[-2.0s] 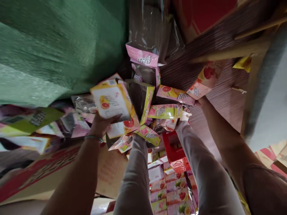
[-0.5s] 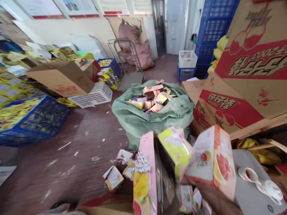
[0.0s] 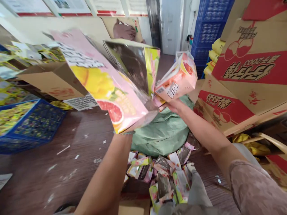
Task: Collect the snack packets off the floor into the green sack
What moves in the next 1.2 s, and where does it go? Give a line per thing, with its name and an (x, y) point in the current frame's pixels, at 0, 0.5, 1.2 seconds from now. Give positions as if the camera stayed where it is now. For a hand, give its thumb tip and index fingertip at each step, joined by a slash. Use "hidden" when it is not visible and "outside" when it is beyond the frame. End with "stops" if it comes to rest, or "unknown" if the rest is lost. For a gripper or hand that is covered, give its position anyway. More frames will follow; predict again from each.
bunch of yellow, pink and green snack packets: hidden (152, 87) (161, 94)
orange-pink snack packet: (177, 79) (171, 95) (188, 89)
right hand: (157, 94)/(158, 92) (168, 105)/(167, 104) (195, 107)/(196, 110)

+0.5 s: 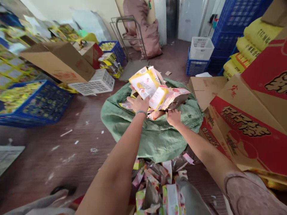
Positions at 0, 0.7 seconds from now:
bunch of yellow, pink and green snack packets: (147, 87) (159, 98)
orange-pink snack packet: (175, 99) (199, 100)
left hand: (148, 96)/(144, 97) (169, 129)/(171, 129)
right hand: (167, 113)/(167, 111) (205, 138)/(205, 144)

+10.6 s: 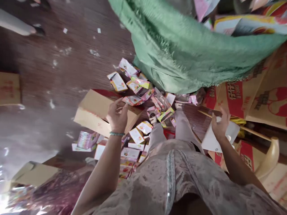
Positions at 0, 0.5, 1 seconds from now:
right hand: (212, 114)/(218, 107) (170, 124)/(169, 118) (163, 113)/(160, 109)

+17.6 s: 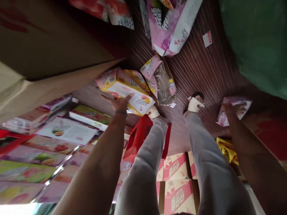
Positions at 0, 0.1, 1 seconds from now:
purple passion-fruit snack packet: (234, 110) (235, 107) (168, 73)
left hand: (133, 94)/(114, 91) (132, 94)/(116, 93) (131, 96)/(123, 91)
right hand: (223, 102)/(226, 99) (224, 101)/(224, 101) (162, 84)/(167, 70)

